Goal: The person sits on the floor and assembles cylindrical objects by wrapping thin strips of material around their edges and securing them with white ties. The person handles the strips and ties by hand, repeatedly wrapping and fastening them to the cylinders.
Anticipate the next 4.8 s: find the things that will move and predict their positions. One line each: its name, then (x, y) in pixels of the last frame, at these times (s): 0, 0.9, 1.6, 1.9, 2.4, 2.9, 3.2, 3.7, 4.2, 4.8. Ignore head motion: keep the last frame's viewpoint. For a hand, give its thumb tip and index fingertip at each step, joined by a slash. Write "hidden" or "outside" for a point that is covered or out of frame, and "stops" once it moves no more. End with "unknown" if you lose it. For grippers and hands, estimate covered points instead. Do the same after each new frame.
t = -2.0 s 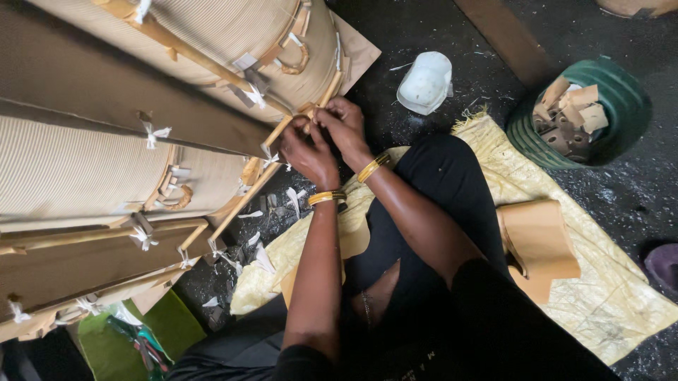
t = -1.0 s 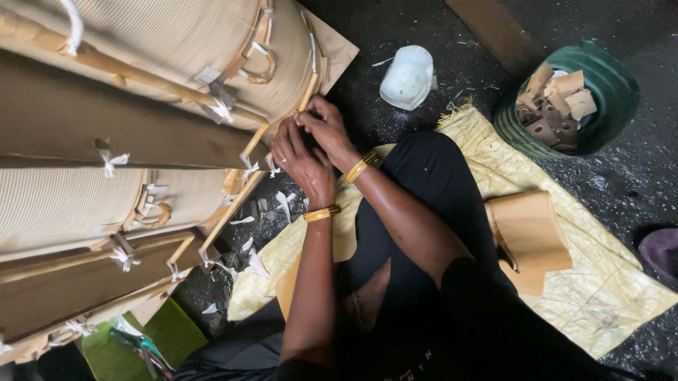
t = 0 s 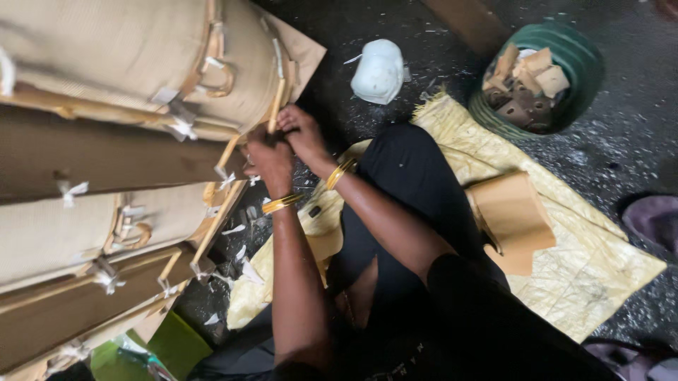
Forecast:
short narrow tan paper strip: (271, 128) (283, 125) (286, 108) (285, 109) (269, 117) (266, 117) (262, 118) (256, 120) stops
left hand: (281, 141)/(276, 122) (275, 124)/(271, 125) (278, 125)/(270, 109) (281, 128)/(269, 112) (278, 122)/(273, 114) (278, 121)/(267, 112) (273, 133)/(257, 116) (275, 129)/(260, 128) (259, 131)/(259, 128) (261, 126)/(264, 129)
right hand: (287, 132)/(278, 119) (283, 125)/(295, 131) (370, 77)/(368, 41) (312, 117)/(287, 100) (288, 123)/(266, 121) (284, 129)/(270, 126) (280, 128)/(262, 125) (275, 126)/(262, 122) (268, 118)/(259, 114) (273, 129)/(262, 129)

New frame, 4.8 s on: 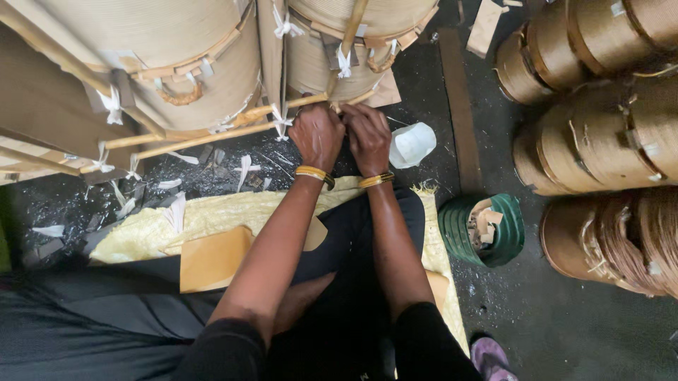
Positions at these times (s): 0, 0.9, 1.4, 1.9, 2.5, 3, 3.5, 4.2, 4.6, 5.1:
short narrow tan paper strip: (337, 107) (344, 109) (348, 112) (348, 110) (359, 111) hidden hidden hidden hidden hidden
long wide tan paper strip: (220, 257) (220, 257) (220, 257) (220, 257) (220, 257) (269, 246) (298, 226) (329, 234) (319, 242) (301, 234)
left hand: (331, 112)/(328, 116) (342, 119)/(335, 108) (349, 125)/(341, 115) (344, 118)/(338, 121) (360, 128)/(364, 103) (313, 223)/(310, 199) (256, 257)/(266, 239) (282, 236)/(280, 233) (256, 267)/(260, 249) (201, 208)/(193, 208)
right hand: (348, 125)/(345, 118) (355, 126)/(373, 104) (344, 127)/(346, 119) (351, 122)/(353, 120) (359, 128)/(362, 122) (328, 237)/(332, 201) (354, 230)/(360, 225) (409, 239)/(405, 236) (420, 234)/(415, 235) (437, 243)/(434, 242)

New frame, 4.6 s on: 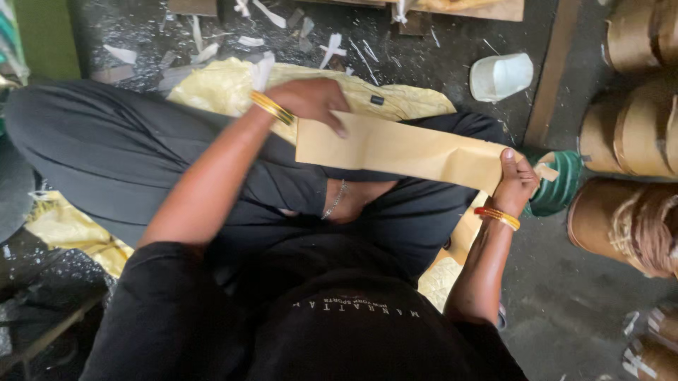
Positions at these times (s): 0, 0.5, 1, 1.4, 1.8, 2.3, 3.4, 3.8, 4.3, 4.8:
long wide tan paper strip: (376, 145) (365, 131) (379, 140) (375, 145) (319, 134) (307, 140) stops
left hand: (339, 136)/(341, 123) (286, 63)/(277, 60) (389, 130)/(385, 125) (388, 128)/(384, 125) (381, 101)/(379, 100) (427, 151)/(429, 140) (423, 144)/(429, 136) (423, 146)/(427, 138) (416, 147)/(430, 145) (401, 157)/(432, 156)
right hand: (508, 151)/(501, 151) (520, 165)/(515, 164) (517, 171)/(511, 170) (512, 172)/(507, 170) (535, 192)/(527, 191) (527, 183)/(521, 181) (489, 197)/(498, 190) (497, 199)/(504, 197) (499, 213)/(500, 210) (505, 213)/(501, 205)

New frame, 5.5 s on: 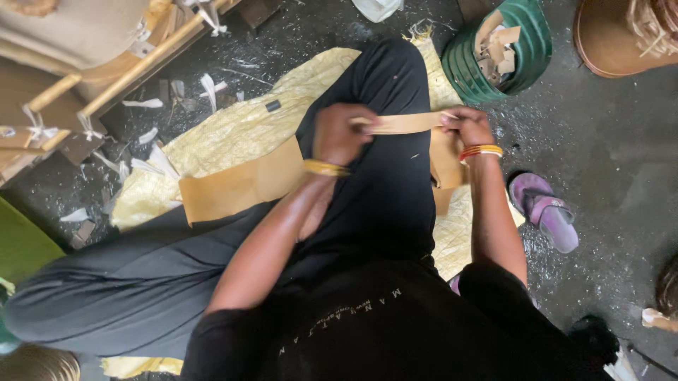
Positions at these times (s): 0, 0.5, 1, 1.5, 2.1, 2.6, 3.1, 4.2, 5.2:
torn-off tan paper strip: (394, 124) (346, 144) (177, 211) (120, 264) (123, 291) (138, 273) (89, 179) (78, 180) (79, 178)
left hand: (363, 132)/(376, 123) (291, 182)/(294, 176) (123, 273)/(156, 250) (101, 317)/(98, 291) (44, 225)/(41, 197) (76, 212)/(80, 192) (46, 116)/(39, 111) (32, 118)/(29, 113) (10, 122)/(27, 127)
right hand: (441, 120)/(441, 116) (422, 96)/(413, 90) outside (374, 4)/outside (137, 217)/(36, 212) (87, 202)/(74, 205) outside outside outside

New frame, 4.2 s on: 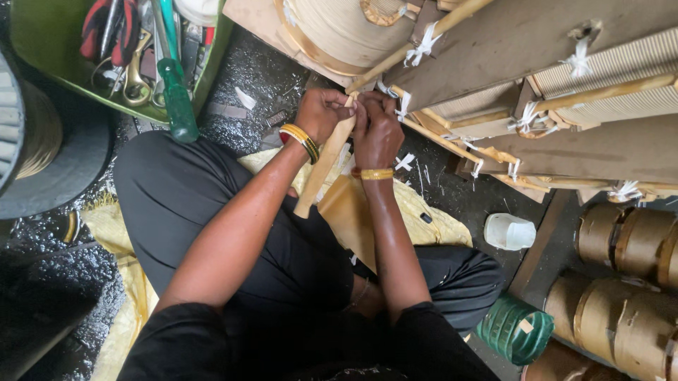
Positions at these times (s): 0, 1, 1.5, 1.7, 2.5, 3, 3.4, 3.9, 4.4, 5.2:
torn-off tan paper strip: (326, 157) (336, 163) (334, 151) (335, 148) (402, 93) (394, 68) (318, 82) (343, 111) (340, 118) (396, 84)
left hand: (354, 111)/(354, 106) (355, 106)/(351, 113) (344, 104)/(348, 98) (350, 104)/(346, 87) (358, 96)/(353, 85) (342, 103)/(350, 84) (340, 112)/(334, 100) (346, 116)/(334, 113) (361, 91)/(357, 107) (361, 88)/(358, 83)
right hand: (360, 105)/(361, 96) (364, 111)/(363, 98) (374, 107)/(375, 96) (371, 104)/(376, 101) (367, 110)/(369, 93) (368, 108)/(365, 91) (367, 101)/(365, 93) (371, 103)/(370, 87) (369, 106)/(368, 89) (366, 111)/(376, 93)

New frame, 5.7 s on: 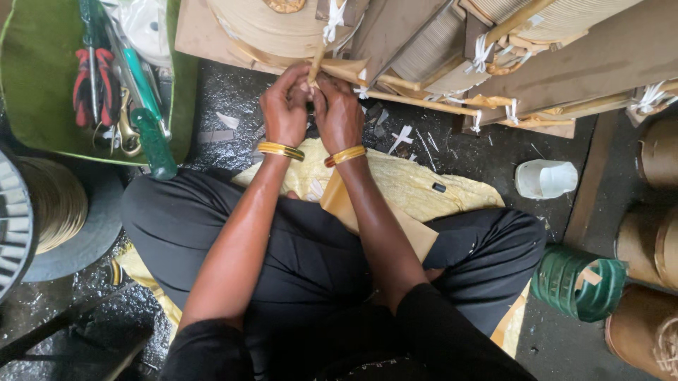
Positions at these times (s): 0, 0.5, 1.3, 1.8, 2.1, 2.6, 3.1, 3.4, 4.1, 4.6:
torn-off tan paper strip: (339, 71) (305, 77) (307, 101) (329, 118) (349, 104) (347, 93) (345, 90) (347, 82) (322, 74) (319, 75)
left hand: (305, 83)/(310, 66) (294, 79)/(291, 80) (314, 103)/(301, 106) (330, 87)/(326, 102) (318, 90)/(321, 72) (314, 83)/(315, 67) (312, 77)/(309, 63) (311, 75)/(310, 65) (315, 78)/(320, 57) (305, 80)/(300, 73)
right hand: (317, 87)/(317, 68) (322, 88)/(316, 80) (334, 99)/(328, 70) (328, 91)/(327, 77) (330, 88)/(321, 78) (331, 89)/(333, 75) (315, 117)/(319, 104) (310, 108)/(326, 75) (320, 82)/(311, 83) (335, 76)/(321, 65)

